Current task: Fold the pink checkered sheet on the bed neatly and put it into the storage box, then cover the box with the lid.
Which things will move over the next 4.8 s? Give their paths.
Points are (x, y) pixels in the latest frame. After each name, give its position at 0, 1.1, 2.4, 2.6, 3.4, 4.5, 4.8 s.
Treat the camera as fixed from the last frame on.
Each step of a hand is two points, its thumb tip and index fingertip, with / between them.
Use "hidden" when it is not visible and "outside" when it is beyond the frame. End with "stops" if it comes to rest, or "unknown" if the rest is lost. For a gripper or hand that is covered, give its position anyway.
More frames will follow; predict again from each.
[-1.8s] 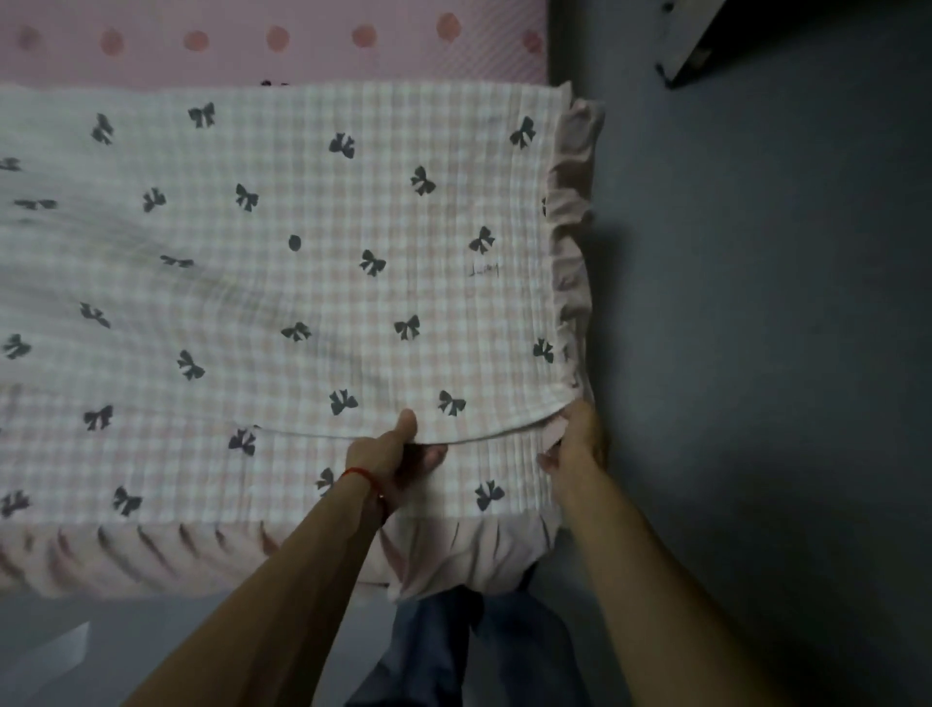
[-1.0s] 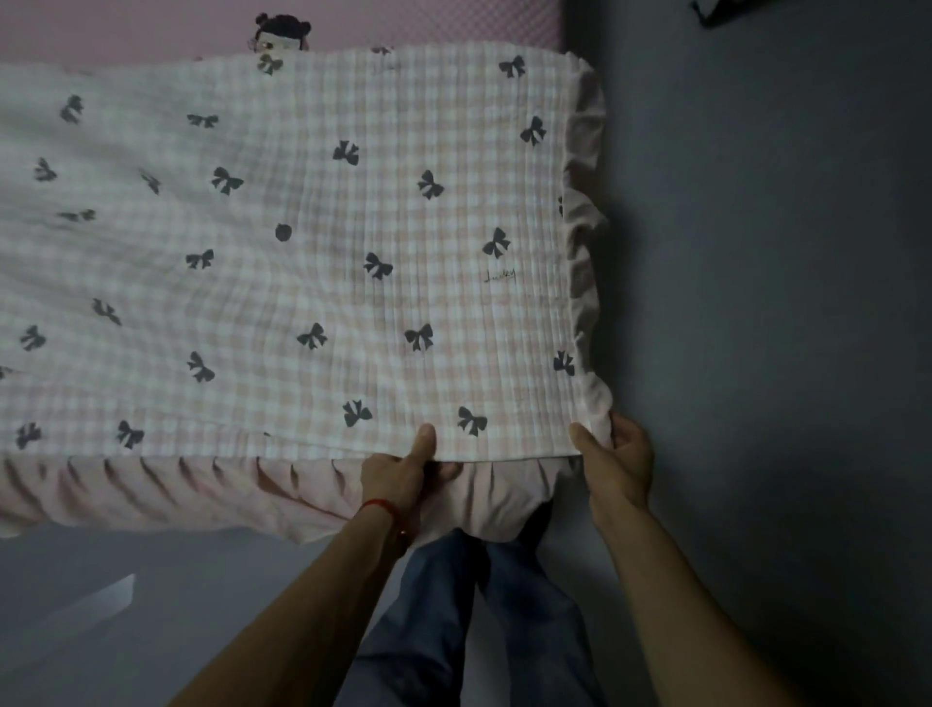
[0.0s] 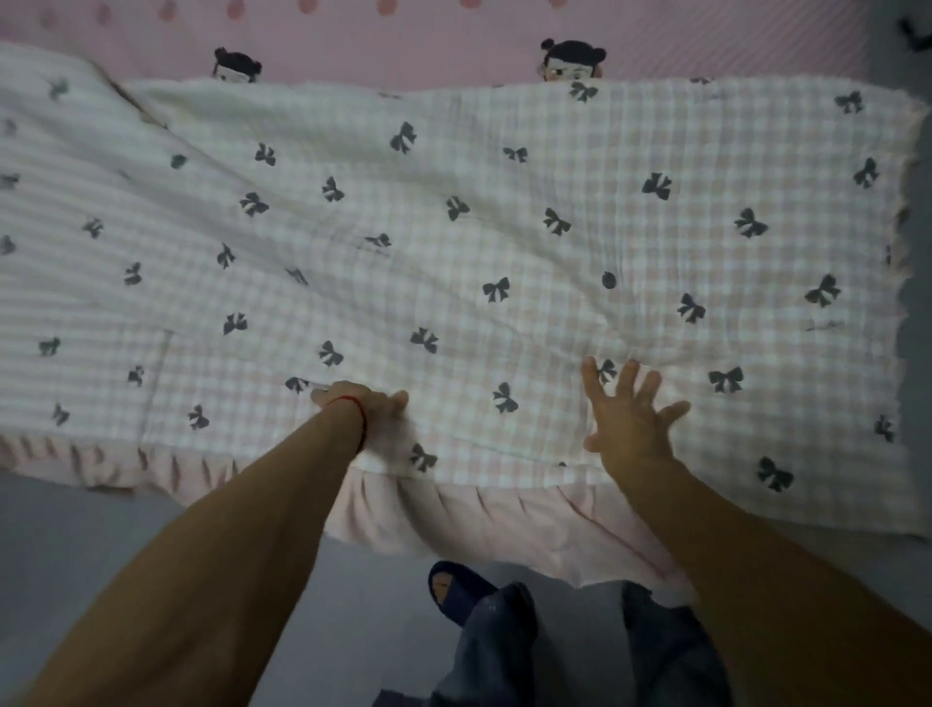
pink checkered sheet with bows: (437, 292) (332, 297) (160, 280) (126, 277) (67, 260) outside (8, 288)
left hand: (404, 389)/(373, 410) (251, 361)/(248, 378) (41, 374)/(31, 316) (63, 386)/(63, 313) (69, 368)/(64, 312) outside outside
right hand: (589, 429)/(595, 352) (431, 435)/(414, 452) (101, 388)/(91, 332) (139, 393)/(140, 333) (163, 379)/(169, 332) (35, 417)/(48, 418) (63, 411)/(94, 420)

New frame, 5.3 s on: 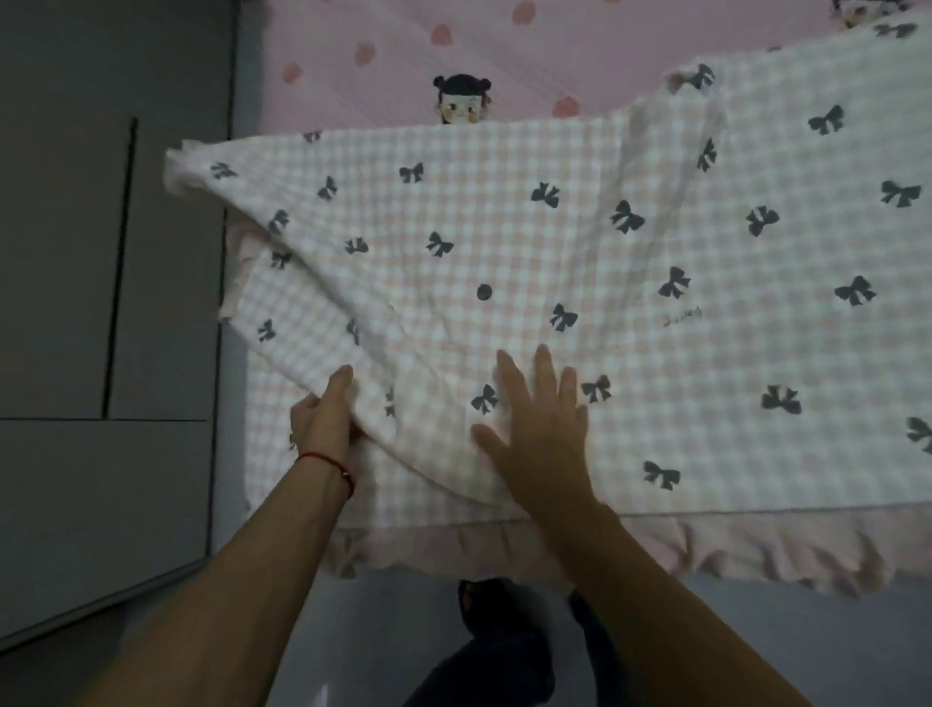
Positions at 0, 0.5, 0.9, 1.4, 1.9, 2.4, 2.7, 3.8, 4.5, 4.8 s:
pink checkered sheet with bows: (597, 313) (499, 315) (488, 307) (496, 322) (471, 331) (392, 318) (408, 328) (431, 320) (375, 230) (277, 181)
left hand: (357, 371)/(353, 387) (332, 356)/(292, 303) (346, 362)/(333, 325) (344, 362)/(325, 322) (320, 363)/(318, 339) (270, 192)/(287, 167) (291, 207)/(291, 171) (259, 205)/(266, 203) (180, 110)/(174, 131) (127, 80)/(139, 110)
right hand: (475, 422)/(509, 350) (436, 428)/(479, 349) (440, 426)/(483, 349) (457, 413)/(480, 350) (289, 373)/(304, 387) (217, 445)/(226, 449) (241, 518)/(242, 518) (274, 498)/(287, 530) (96, 484)/(137, 500) (10, 476)/(65, 499)

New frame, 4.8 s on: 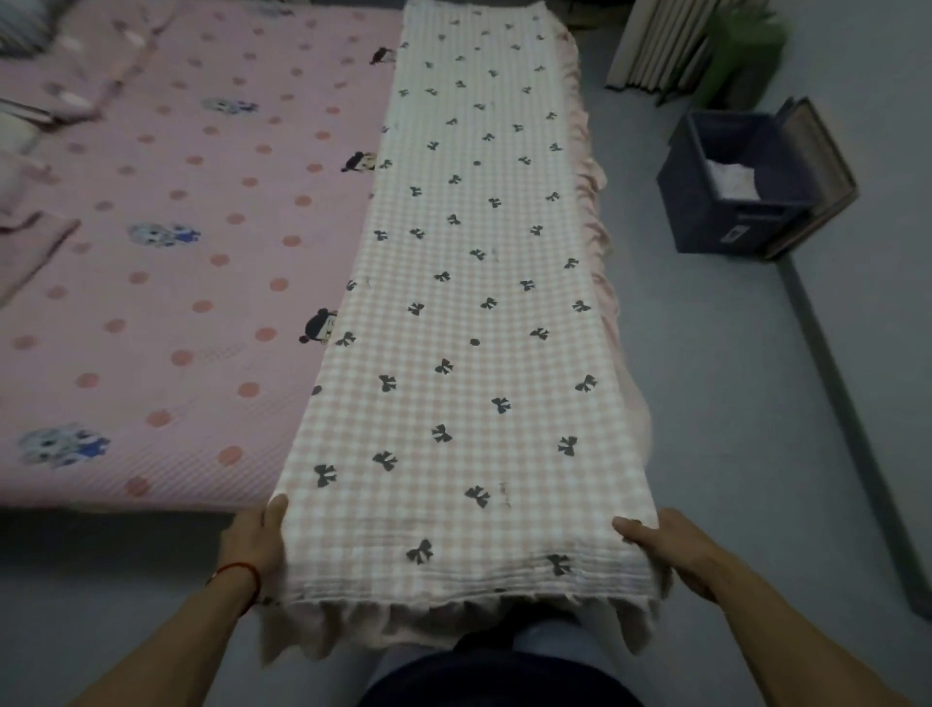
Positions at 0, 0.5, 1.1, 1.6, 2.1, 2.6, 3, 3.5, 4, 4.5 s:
pink checkered sheet with bows: (473, 299) (471, 304) (481, 291) (487, 240) (479, 276) (479, 289) (477, 296) (480, 292) (481, 293) (481, 252)
left hand: (281, 494)/(284, 521) (290, 517)/(293, 540) (291, 454)/(289, 457) (342, 321)/(341, 304) (352, 302)/(347, 319) (421, 330)/(420, 308) (398, 329)/(392, 306) (404, 323)/(394, 297) (367, 415)/(398, 376) (340, 407)/(389, 373)
right hand: (608, 518)/(616, 525) (626, 548)/(636, 556) (636, 463)/(664, 458) (595, 329)/(595, 321) (579, 295)/(588, 312) (522, 340)/(534, 318) (536, 336)/(544, 313) (560, 318)/(577, 294) (557, 446)/(538, 386) (567, 411)/(538, 384)

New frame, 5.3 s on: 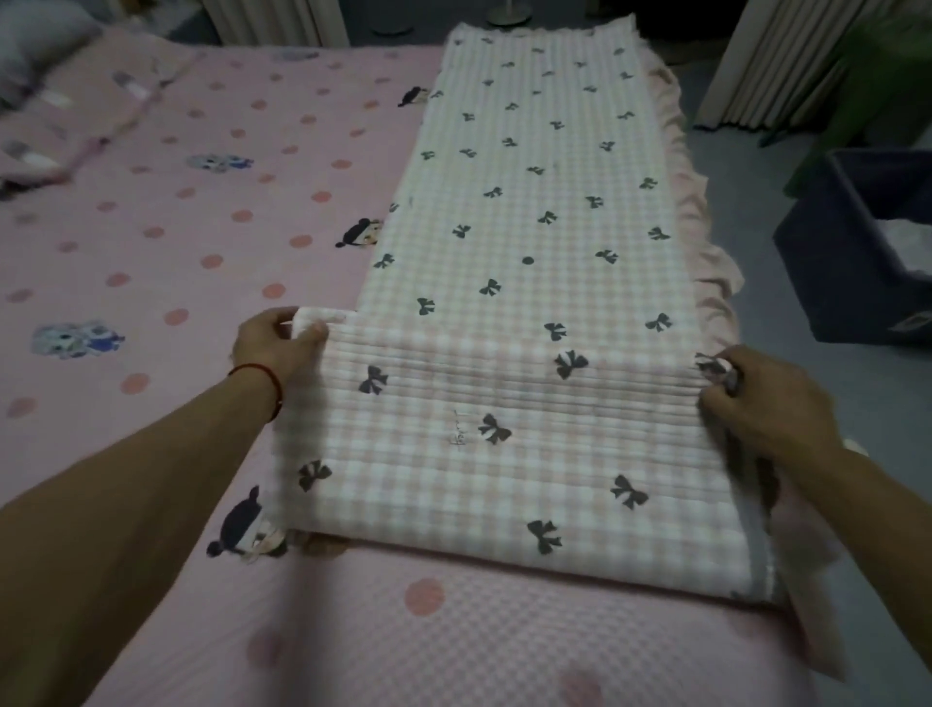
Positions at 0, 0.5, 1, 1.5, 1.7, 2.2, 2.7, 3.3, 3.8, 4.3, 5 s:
pink checkered sheet with bows: (532, 313) (525, 334) (545, 323) (537, 299) (511, 303) (510, 325) (525, 324) (567, 285) (590, 147) (569, 158) (535, 195)
left hand: (325, 322)/(304, 312) (353, 357)/(334, 359) (356, 359)/(319, 356) (447, 363)/(402, 351) (447, 364)/(401, 351) (448, 361)/(401, 351) (470, 454)/(427, 483) (543, 399)/(485, 449) (551, 172)/(514, 185) (546, 221)/(510, 219) (533, 256)/(495, 255)
right hand: (710, 390)/(720, 383) (660, 373)/(669, 384) (664, 388)/(672, 396) (541, 397)/(502, 367) (543, 403)/(502, 371) (548, 405)/(504, 370) (551, 404)/(507, 369) (579, 366)/(530, 355) (561, 191)/(558, 224) (587, 206)/(565, 194) (541, 252)/(505, 233)

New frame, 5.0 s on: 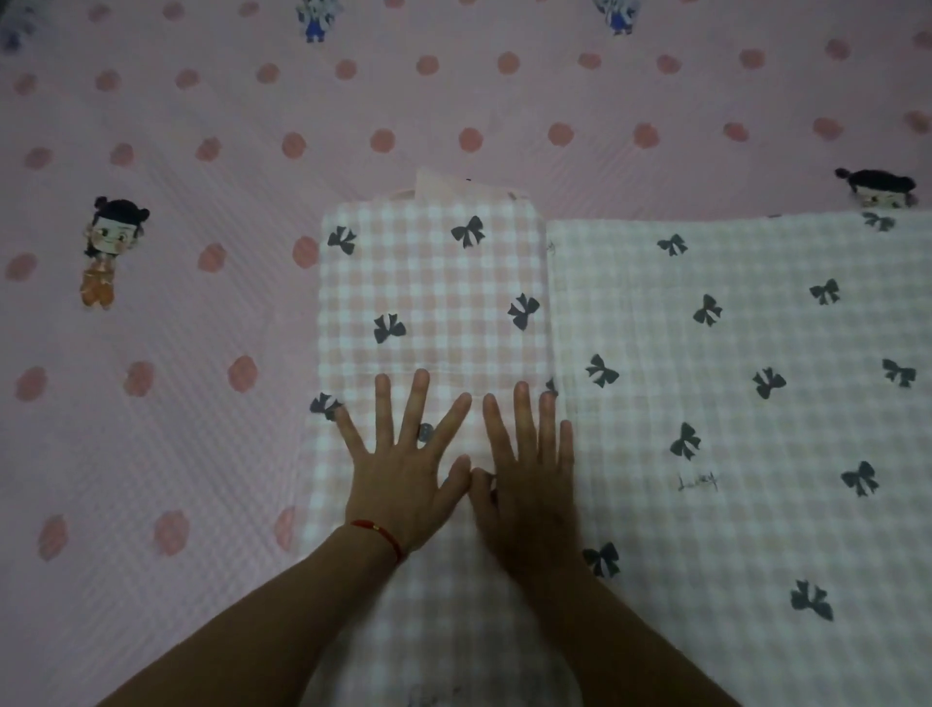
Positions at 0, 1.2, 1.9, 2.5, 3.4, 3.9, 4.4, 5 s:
pink checkered sheet with bows: (597, 445) (729, 497) outside (927, 454) outside outside outside outside
left hand: (467, 454)/(455, 393) (550, 450)/(465, 425) (834, 482)/(825, 416) (779, 473)/(734, 398) outside/(900, 441) outside outside outside/(877, 456)
right hand: (477, 466)/(498, 402) (601, 454)/(576, 413) outside (820, 479)/(830, 416) (904, 490)/(881, 426) outside outside outside/(910, 472)

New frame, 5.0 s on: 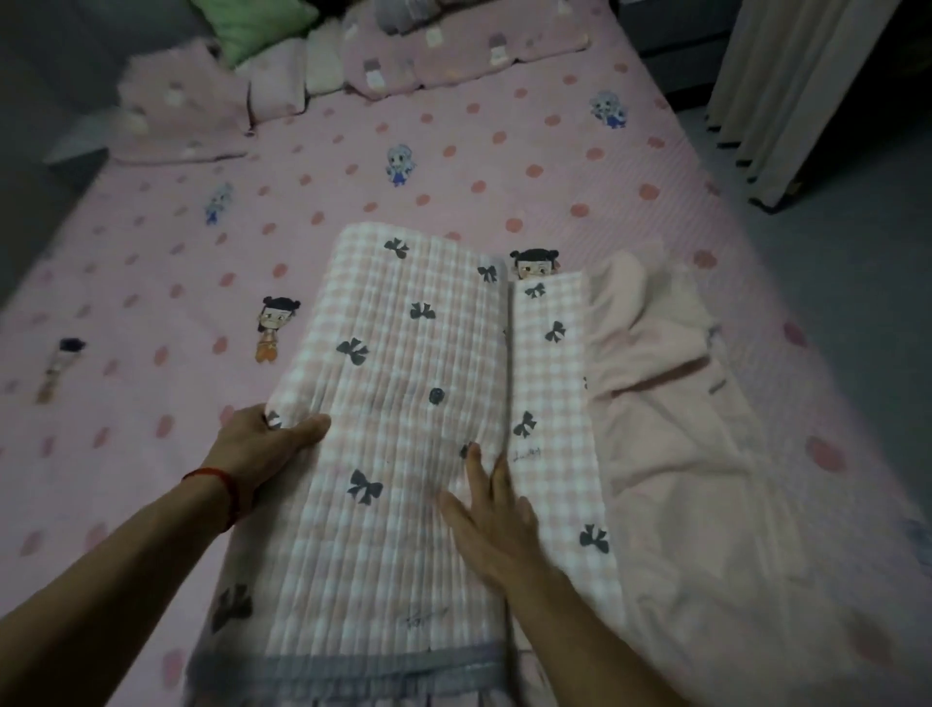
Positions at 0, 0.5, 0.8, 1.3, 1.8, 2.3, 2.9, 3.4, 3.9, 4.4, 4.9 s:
pink checkered sheet with bows: (473, 474) (548, 434) (594, 452) (570, 414) (561, 373) (557, 376) (566, 409) (572, 406) (592, 479) (626, 592) (623, 624)
left hand: (329, 422)/(313, 430) (606, 407)/(570, 397) (607, 467)/(603, 418) (558, 331)/(538, 289) (545, 321)/(525, 283) (542, 319)/(523, 283) (581, 440)/(542, 397) (574, 437)/(534, 403) (575, 547)/(535, 498) (406, 620)/(428, 594) (512, 553)/(447, 538)
right hand: (442, 488)/(464, 456) (622, 411)/(576, 435) (678, 450)/(687, 412) (593, 369)/(603, 329) (578, 360)/(591, 314) (578, 360)/(589, 319) (504, 281)/(520, 282) (519, 276)/(525, 276) (550, 396)/(510, 297) (656, 706)/(648, 706) (625, 474)/(630, 427)

